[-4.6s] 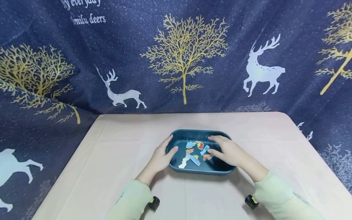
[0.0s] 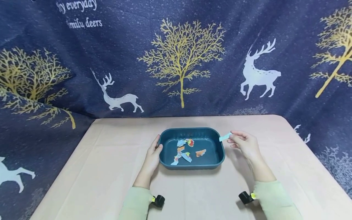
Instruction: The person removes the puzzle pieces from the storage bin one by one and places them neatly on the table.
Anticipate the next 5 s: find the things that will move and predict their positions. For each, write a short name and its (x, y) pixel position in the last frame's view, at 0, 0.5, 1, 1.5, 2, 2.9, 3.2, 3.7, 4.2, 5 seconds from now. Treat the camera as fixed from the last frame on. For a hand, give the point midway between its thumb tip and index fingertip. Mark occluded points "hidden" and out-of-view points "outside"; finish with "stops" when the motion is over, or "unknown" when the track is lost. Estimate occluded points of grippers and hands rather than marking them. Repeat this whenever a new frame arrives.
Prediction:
narrow light blue puzzle piece: (225, 137) (232, 135) (238, 137) (237, 139) (237, 139) stops
right hand: (230, 134) (236, 133) (244, 136) (243, 138) (245, 136) (249, 135) (248, 133) (242, 134) (232, 133) (210, 135)

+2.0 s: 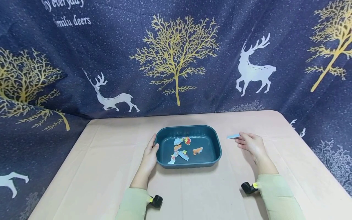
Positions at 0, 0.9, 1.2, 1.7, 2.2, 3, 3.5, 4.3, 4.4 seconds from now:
right hand: (241, 133) (246, 131) (244, 130) (238, 130) (228, 130) (206, 132) (193, 144) (195, 154) (195, 153)

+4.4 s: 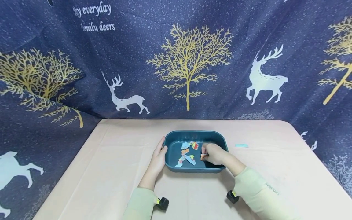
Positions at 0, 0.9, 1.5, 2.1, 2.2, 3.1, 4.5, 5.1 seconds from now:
orange puzzle piece: (203, 156) (206, 153) (212, 146) (221, 141) (223, 141) (236, 142) (257, 143) (254, 143)
right hand: (203, 157) (206, 152) (212, 144) (224, 140) (226, 139) (240, 137) (264, 138) (262, 140)

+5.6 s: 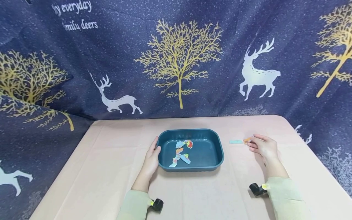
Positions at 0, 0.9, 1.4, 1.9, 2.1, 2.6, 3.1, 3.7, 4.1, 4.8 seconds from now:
right hand: (255, 137) (256, 136) (259, 135) (249, 131) (244, 130) (233, 129) (219, 130) (203, 135) (193, 139) (186, 147)

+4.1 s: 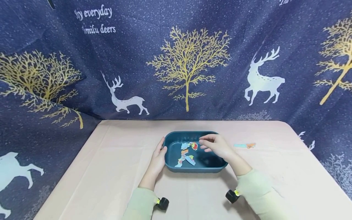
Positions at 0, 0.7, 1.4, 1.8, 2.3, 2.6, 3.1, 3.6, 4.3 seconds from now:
light blue puzzle piece with yellow-green tab: (190, 160) (190, 160) (190, 159) (190, 159) (192, 154) (196, 150) (204, 146) (215, 142) (227, 139)
right hand: (199, 140) (192, 148) (190, 157) (190, 159) (193, 152) (196, 148) (205, 143) (216, 139) (229, 136)

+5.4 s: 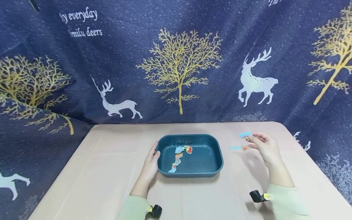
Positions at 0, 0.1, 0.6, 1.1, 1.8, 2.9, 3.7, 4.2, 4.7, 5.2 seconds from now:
light blue puzzle piece with yellow-green tab: (246, 135) (248, 135) (255, 136) (259, 140) (260, 145) (257, 147) stops
right hand: (249, 135) (251, 135) (260, 136) (265, 140) (265, 145) (269, 145) (258, 140) (247, 137) (230, 135) (213, 137)

